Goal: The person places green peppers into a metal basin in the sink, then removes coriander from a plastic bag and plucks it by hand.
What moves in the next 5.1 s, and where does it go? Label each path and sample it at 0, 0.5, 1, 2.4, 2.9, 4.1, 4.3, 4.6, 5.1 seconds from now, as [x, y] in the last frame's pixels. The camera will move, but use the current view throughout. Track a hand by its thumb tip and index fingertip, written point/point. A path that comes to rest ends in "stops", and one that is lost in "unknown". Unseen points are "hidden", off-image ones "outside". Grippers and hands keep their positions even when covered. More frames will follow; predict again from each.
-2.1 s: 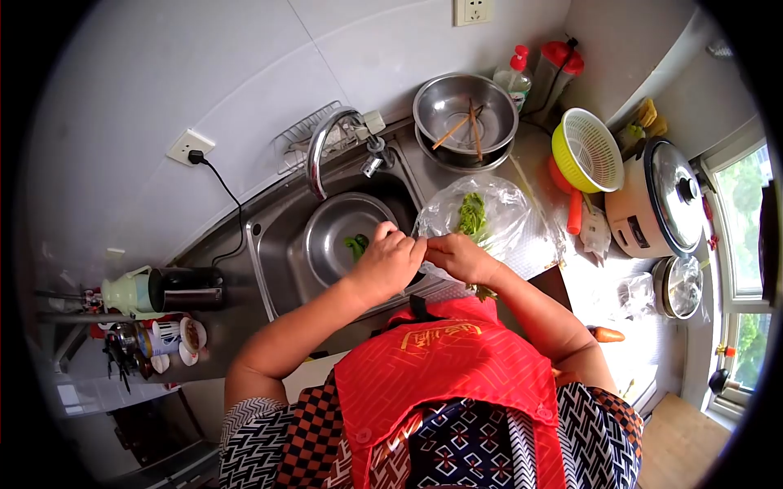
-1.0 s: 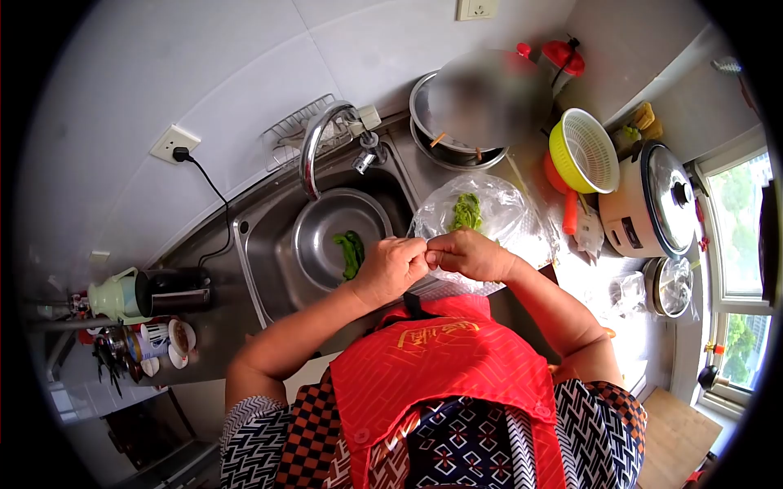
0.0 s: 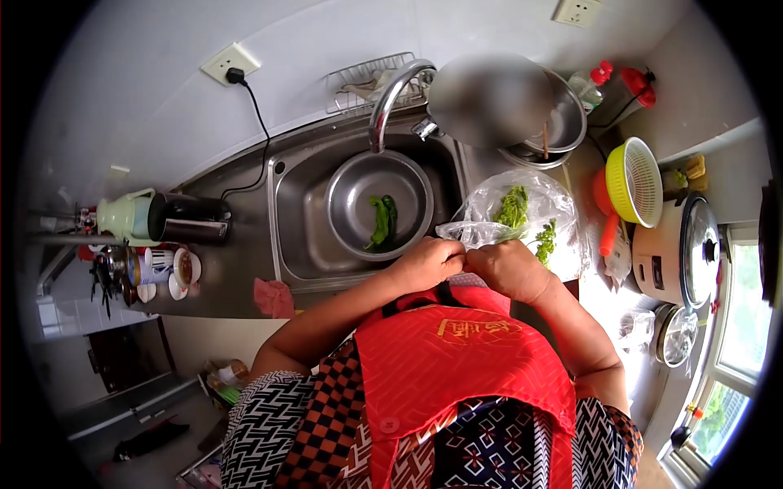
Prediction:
clear plastic bag: [514, 218] [514, 218] [514, 218] [519, 237] [519, 227] [550, 232] stops
coriander sprig: [542, 242] [439, 235] [390, 225] [418, 210] stops
coriander sprig: hidden hidden hidden hidden hidden [527, 220] [520, 226] [521, 223] [558, 200]
left hand: [463, 257]/[460, 260] [373, 254]/[376, 258] [347, 228]/[348, 236] [507, 207]/[504, 209] [504, 210]/[503, 207] [527, 217]/[531, 223] [522, 214]/[529, 222] [517, 221]/[525, 227] [502, 238]/[502, 244]
right hand: [475, 266]/[478, 263] [386, 263]/[378, 256] [390, 181]/[389, 178] [535, 225]/[536, 228] [514, 212]/[521, 209] [548, 200]/[547, 194] [550, 197]/[550, 196] [553, 197]/[553, 196] [573, 197]/[571, 196]

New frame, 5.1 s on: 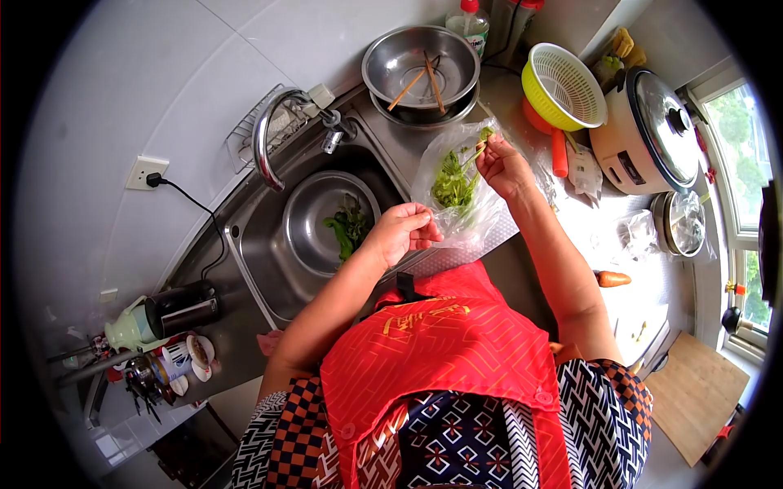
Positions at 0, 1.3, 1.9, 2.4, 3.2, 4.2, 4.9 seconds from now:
coriander sprig: [477, 147] [464, 166] [475, 181] [473, 192] [482, 202] [453, 222] [374, 232]
left hand: [427, 212]/[430, 218] [422, 197]/[422, 199] [467, 203]/[472, 185] [446, 199]/[453, 206] [445, 198]/[448, 191] [448, 212]/[445, 213] [387, 243]/[390, 236]
right hand: [491, 136]/[488, 136] [491, 143]/[494, 141] [487, 149]/[478, 145] [492, 154]/[488, 154] [489, 186]/[485, 177] [460, 215]/[455, 209] [340, 185]/[335, 193]

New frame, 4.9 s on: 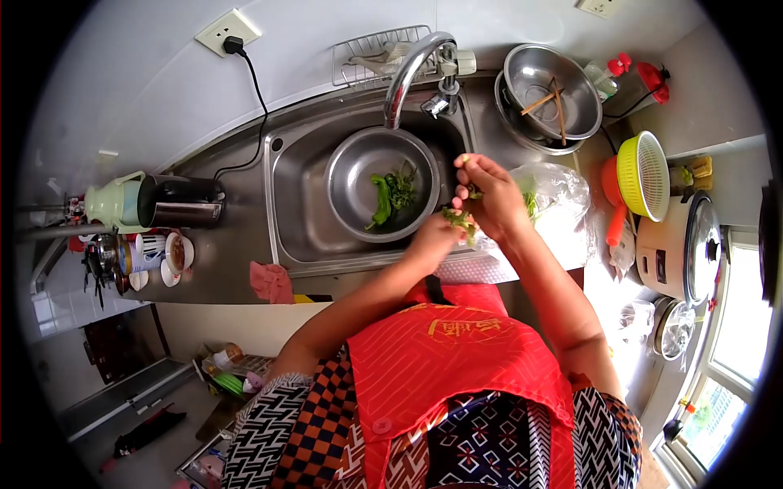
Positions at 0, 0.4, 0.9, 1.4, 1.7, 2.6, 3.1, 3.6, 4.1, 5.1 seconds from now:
clear plastic bag: [544, 205] [544, 205] [544, 205] [534, 212] [536, 219] [544, 228] [548, 223] [547, 222] [551, 227] [568, 237]
coriander sprig: [460, 218] [418, 209] [391, 180] [408, 193] stops
left hand: [462, 233]/[467, 227] [409, 193]/[411, 179] [403, 186]/[406, 181] [503, 212]/[507, 195] [501, 212]/[520, 190] [510, 235]/[534, 199] [510, 228]/[529, 189] [508, 233]/[528, 189] [504, 230]/[525, 189] [526, 222]/[525, 209]
right hand: [470, 160]/[460, 165] [410, 177]/[405, 171] [385, 177]/[391, 169] [527, 247]/[518, 241] [539, 242]/[531, 238] [532, 222]/[534, 221] [574, 202]/[578, 196] [551, 214]/[549, 208] [543, 217]/[540, 214] [558, 209]/[553, 206]

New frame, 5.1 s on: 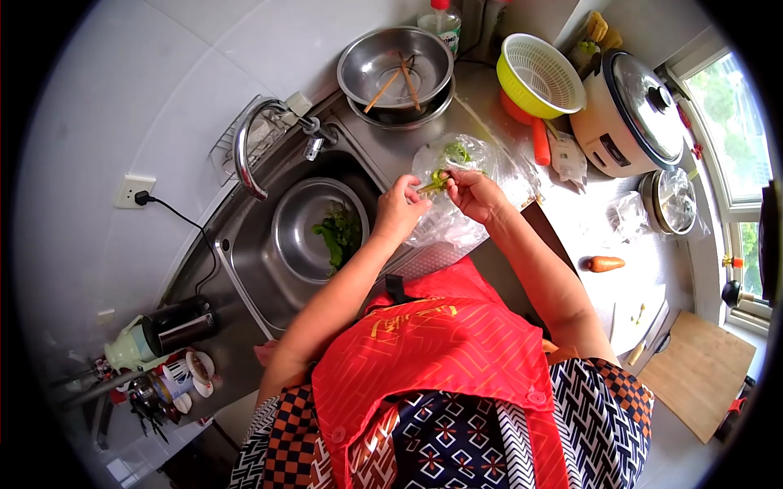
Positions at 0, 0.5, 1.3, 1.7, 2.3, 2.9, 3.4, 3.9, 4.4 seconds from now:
coriander sprig: [436, 182] [455, 177] [417, 181] [424, 182] [399, 217] [389, 260] [319, 258] [343, 244] [443, 189]
left hand: [426, 200]/[419, 190] [415, 181]/[417, 176] [345, 152]/[353, 151] [344, 150]/[353, 149] [349, 151]/[362, 150] [393, 176]/[406, 178] [307, 157]/[307, 155] [311, 152]/[320, 145] [412, 172]/[418, 162]
right hand: [454, 168]/[446, 170] [459, 176]/[452, 177] [469, 176]/[463, 181] [451, 182]/[448, 169] [441, 193]/[446, 189] [496, 143]/[490, 146] [447, 195]/[446, 188] [385, 239]/[379, 236] [423, 213]/[420, 207]

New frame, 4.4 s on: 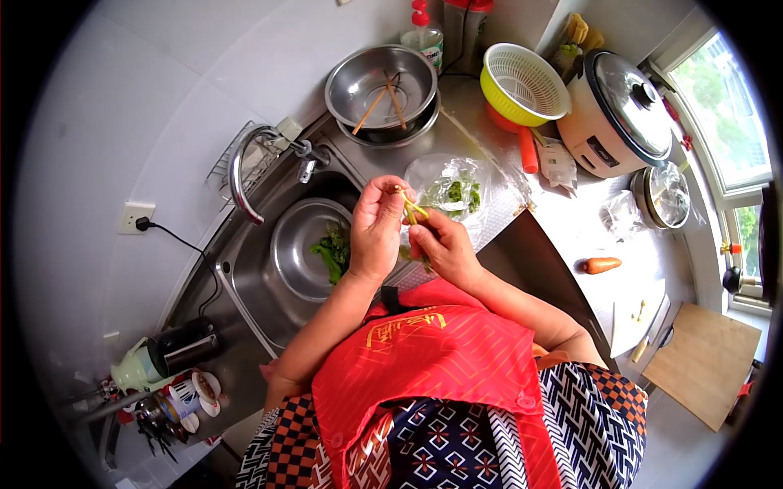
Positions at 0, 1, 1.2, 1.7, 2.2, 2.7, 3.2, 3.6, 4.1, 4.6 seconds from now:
clear plastic bag: [450, 196] [450, 198] [448, 199] [441, 207] [442, 209] stops
coriander sprig: [414, 218] [508, 165] [521, 229] stops
left hand: [398, 193]/[403, 183] [435, 179]/[446, 152] [431, 179]/[439, 156] [417, 218]/[420, 185] [406, 209]/[406, 189] [411, 167]/[414, 161] [403, 154]/[405, 158] [407, 151]/[406, 156] [420, 155]/[424, 146] [398, 136]/[399, 137]
right hand: [412, 231]/[410, 225] [499, 198]/[502, 184] [482, 192]/[478, 183] [434, 193]/[432, 191] [449, 184]/[446, 181] [440, 172]/[439, 167] [441, 185]/[434, 179] [451, 165]/[445, 155] [441, 165]/[432, 167] [447, 182]/[432, 174]

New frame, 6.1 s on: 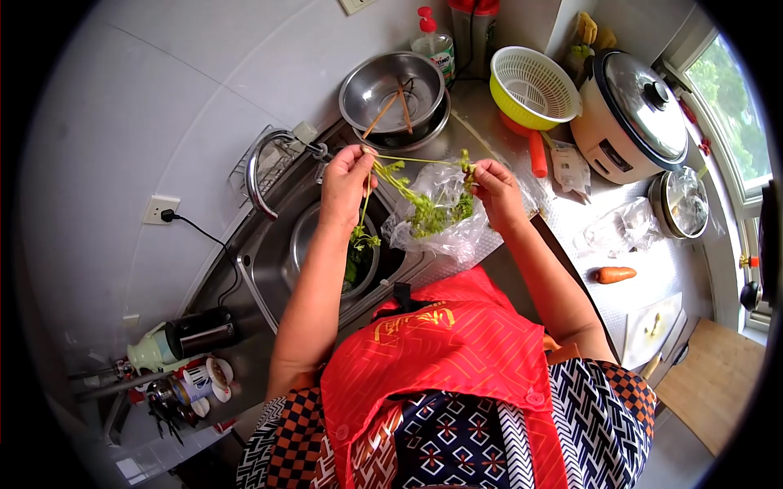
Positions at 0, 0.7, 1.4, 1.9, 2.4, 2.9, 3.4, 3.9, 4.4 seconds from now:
coriander sprig: [410, 199] [417, 236] [406, 183] [398, 181] [395, 179] [389, 185] [395, 187] [390, 209] [395, 220]
left hand: [371, 154]/[376, 156] [402, 182]/[402, 184] [371, 154]/[372, 157] [339, 154]/[340, 156] [309, 147]/[317, 150] [318, 148]/[323, 151] [343, 160]/[345, 154] [368, 166]/[369, 167] [387, 175]/[390, 172]
right hand: [477, 167]/[475, 172] [494, 152]/[492, 159] [417, 211]/[406, 203] [435, 207]/[423, 211] [442, 232]/[432, 233] [430, 211]/[434, 198] [435, 179]/[433, 180] [468, 157]/[469, 159] [440, 186]/[439, 169]

